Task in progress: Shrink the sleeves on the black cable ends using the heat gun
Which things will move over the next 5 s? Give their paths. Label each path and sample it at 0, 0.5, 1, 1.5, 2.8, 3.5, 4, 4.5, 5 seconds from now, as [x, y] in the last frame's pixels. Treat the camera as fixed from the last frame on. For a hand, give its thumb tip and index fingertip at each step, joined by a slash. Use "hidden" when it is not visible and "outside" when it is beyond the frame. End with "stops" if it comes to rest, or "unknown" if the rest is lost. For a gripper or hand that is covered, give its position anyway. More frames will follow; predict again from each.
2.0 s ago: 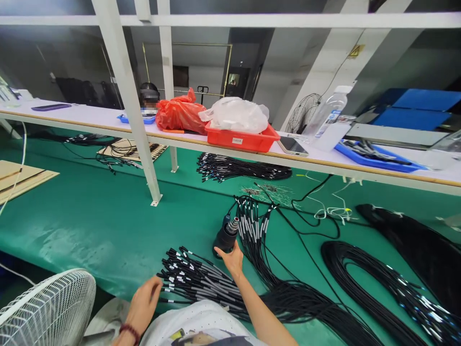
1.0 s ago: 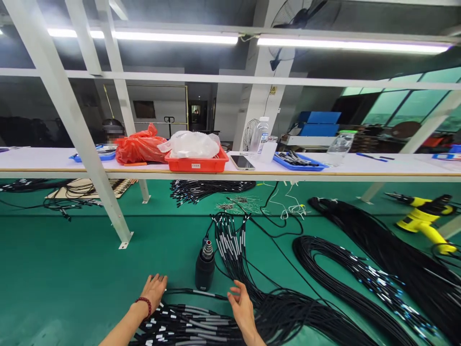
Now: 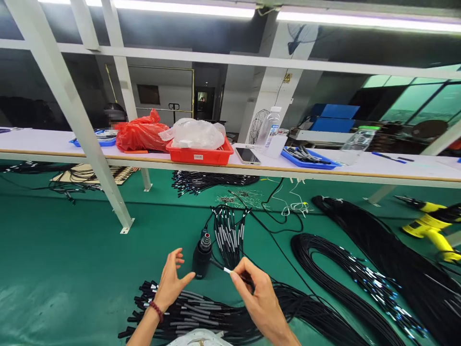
black heat gun: [202, 256] [202, 254] [202, 270] stops
black cable with white sleeve: [227, 271] [243, 256] [234, 242] [205, 267] [208, 248] stops
left hand: [191, 270]/[183, 250] [204, 270]/[196, 251] [197, 293]/[193, 262] [193, 255]/[189, 282] [199, 245]/[196, 254] [199, 244]/[195, 256] [198, 242]/[193, 258] [197, 242]/[193, 258] [198, 244]/[196, 251]
right hand: [231, 269]/[236, 285] [247, 255]/[252, 271] [237, 240]/[243, 256] [209, 263]/[216, 275] [216, 248]/[215, 253] [217, 247]/[215, 252] [217, 246]/[215, 258] [217, 247]/[215, 254] [217, 248]/[214, 252]

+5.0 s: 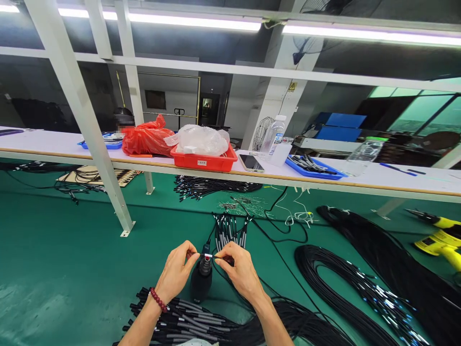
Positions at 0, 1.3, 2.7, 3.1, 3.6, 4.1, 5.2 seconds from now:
left hand: [198, 252]/[196, 259] [199, 251]/[196, 264] [198, 250]/[202, 252] [198, 252]/[194, 266] [200, 253]/[197, 258] [167, 292]/[174, 281] [167, 312]/[174, 305]
right hand: [218, 258]/[215, 262] [219, 257]/[220, 264] [218, 256]/[218, 269] [218, 259]/[218, 272] [220, 257]/[219, 264] [235, 285]/[234, 281] unknown

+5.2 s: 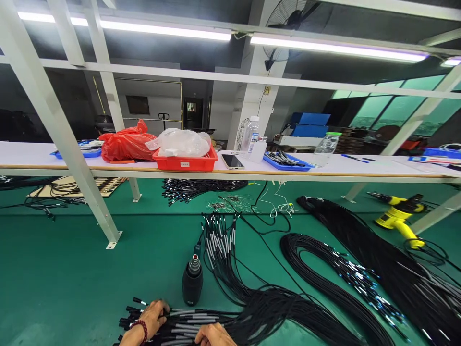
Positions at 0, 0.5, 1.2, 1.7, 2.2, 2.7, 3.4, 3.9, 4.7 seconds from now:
black cable with white sleeve: [180, 313] [174, 319] [202, 277] [198, 255] stops
left hand: [160, 320]/[167, 312] [138, 319]/[141, 321] [186, 279]/[184, 292] [186, 253]/[182, 268] [187, 250]/[181, 263] [186, 250]/[182, 263] [186, 250]/[181, 266] [186, 253]/[182, 260] [183, 248]/[181, 261]

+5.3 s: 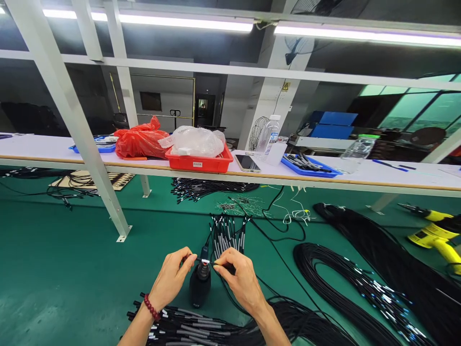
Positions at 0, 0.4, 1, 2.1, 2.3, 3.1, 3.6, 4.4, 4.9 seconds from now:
black cable with white sleeve: [205, 261] [214, 248] stops
black cable with white sleeve: hidden hidden [184, 312] [213, 290] [211, 275] [207, 261] stops
left hand: [195, 253]/[191, 269] [189, 250]/[192, 264] [167, 320]/[175, 309] [204, 288]/[203, 297] [196, 278]/[194, 289] [197, 257]/[191, 269] [196, 259]/[192, 267] [197, 258]/[196, 266] [194, 256]/[190, 270]
right hand: [217, 265]/[216, 269] [223, 249]/[220, 253] [227, 305]/[223, 302] [220, 289]/[220, 298] [223, 272]/[228, 285] [215, 259]/[220, 267] [215, 259]/[219, 267] [217, 261]/[215, 267] [215, 260]/[214, 269]

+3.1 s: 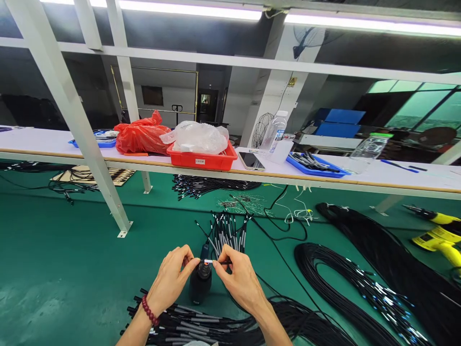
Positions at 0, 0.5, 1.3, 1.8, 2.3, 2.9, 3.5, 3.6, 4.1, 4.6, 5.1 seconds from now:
left hand: [198, 257]/[192, 268] [198, 258]/[193, 266] [198, 257]/[197, 266] [196, 255]/[191, 270] [195, 255]/[188, 273] [196, 258]/[196, 262] [200, 258]/[199, 266] [200, 257]/[199, 267] [198, 257]/[199, 261] stops

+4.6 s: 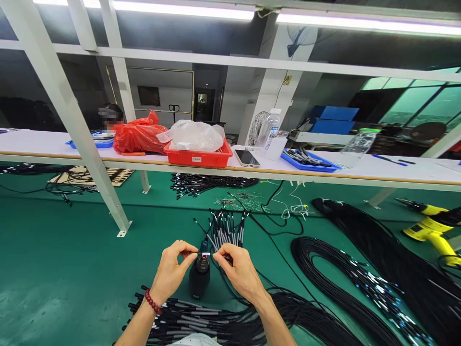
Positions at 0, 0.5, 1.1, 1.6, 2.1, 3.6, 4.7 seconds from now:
black cable with white sleeve: [206, 254] [206, 254] [203, 269] [205, 266] [208, 259] [204, 253] [216, 250]
left hand: [197, 252]/[198, 253] [196, 253]/[198, 253] [192, 268]/[189, 278] [192, 262]/[188, 281] [196, 253]/[190, 273] [194, 251]/[191, 260] [163, 313]/[171, 302]
right hand: [216, 252]/[219, 264] [216, 253]/[219, 264] [212, 270]/[215, 288] [214, 266]/[220, 281] [217, 257]/[219, 269] [213, 253]/[213, 260] unknown

